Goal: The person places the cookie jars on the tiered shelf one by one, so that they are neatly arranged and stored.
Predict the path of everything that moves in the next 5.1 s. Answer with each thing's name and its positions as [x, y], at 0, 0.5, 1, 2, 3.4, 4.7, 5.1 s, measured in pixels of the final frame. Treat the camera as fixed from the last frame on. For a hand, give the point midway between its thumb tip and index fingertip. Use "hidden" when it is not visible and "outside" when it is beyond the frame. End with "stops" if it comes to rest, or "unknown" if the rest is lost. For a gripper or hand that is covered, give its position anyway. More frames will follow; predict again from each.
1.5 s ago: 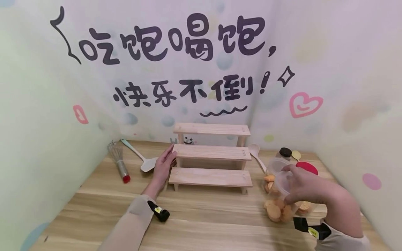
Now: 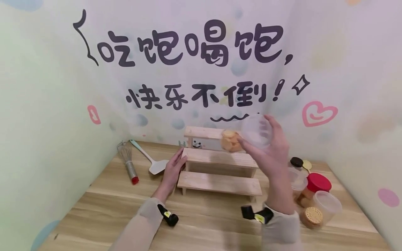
tall clear cookie jar: [247, 136] [217, 130] [218, 125] [217, 122] [214, 118] stops
right hand: [251, 128] [221, 123] [218, 125] [219, 127] [219, 131] stops

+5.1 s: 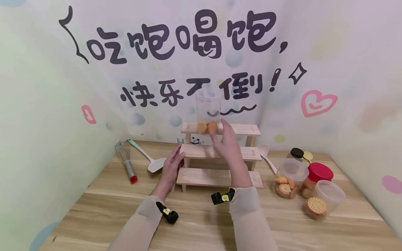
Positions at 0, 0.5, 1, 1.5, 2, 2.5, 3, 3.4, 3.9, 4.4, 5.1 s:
wide clear cookie jar: [290, 178] [290, 178] [285, 181] [283, 179] [278, 177] [279, 176] [281, 174] [281, 174] [283, 173] [275, 141] [243, 125]
right hand: [216, 125] [266, 148] [274, 172] [283, 173] [277, 177] [277, 177] [279, 176] [279, 176] [280, 174] [270, 141] [240, 125]

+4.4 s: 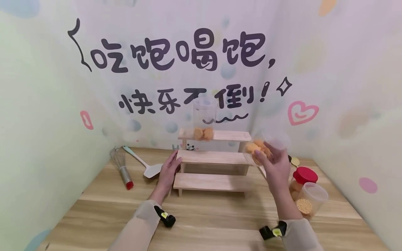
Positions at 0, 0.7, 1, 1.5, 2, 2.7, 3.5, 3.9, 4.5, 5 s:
wide clear cookie jar: [266, 146] [237, 132] [238, 130] [238, 129] [237, 127] stops
right hand: [262, 146] [234, 131] [235, 129] [241, 129] [241, 131] [241, 133] [240, 135] stops

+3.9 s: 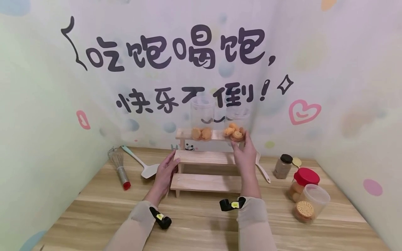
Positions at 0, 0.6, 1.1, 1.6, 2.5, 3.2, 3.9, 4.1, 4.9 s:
small clear cookie jar: [311, 204] [311, 204] [311, 204] [311, 204] [311, 204] [310, 204] [278, 209] [251, 215] [210, 205]
right hand: [239, 135] [239, 136] [239, 136] [239, 135] [242, 131] [311, 185] [272, 208] [246, 217] [206, 208]

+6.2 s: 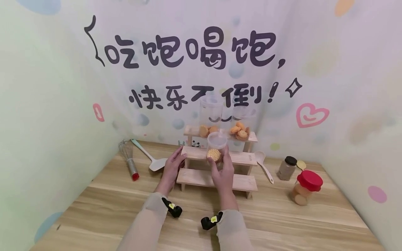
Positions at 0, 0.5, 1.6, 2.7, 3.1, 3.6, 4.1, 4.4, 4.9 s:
small clear cookie jar: [215, 148] [212, 146] [209, 144] stops
right hand: [217, 152] [215, 152] [211, 152] [211, 152] [231, 149] [313, 173] [300, 181] stops

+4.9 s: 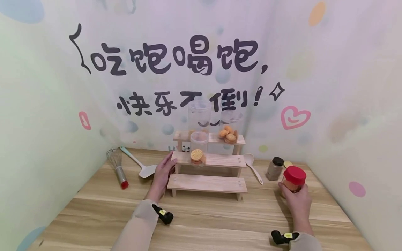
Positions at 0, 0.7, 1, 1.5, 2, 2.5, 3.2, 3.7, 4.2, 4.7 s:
red-lidded cookie jar: [292, 181] [298, 177] [273, 174] [248, 169] [240, 157] [239, 154] [234, 151] stops
right hand: [288, 183] [288, 177] [266, 175] [243, 169] [237, 162] stops

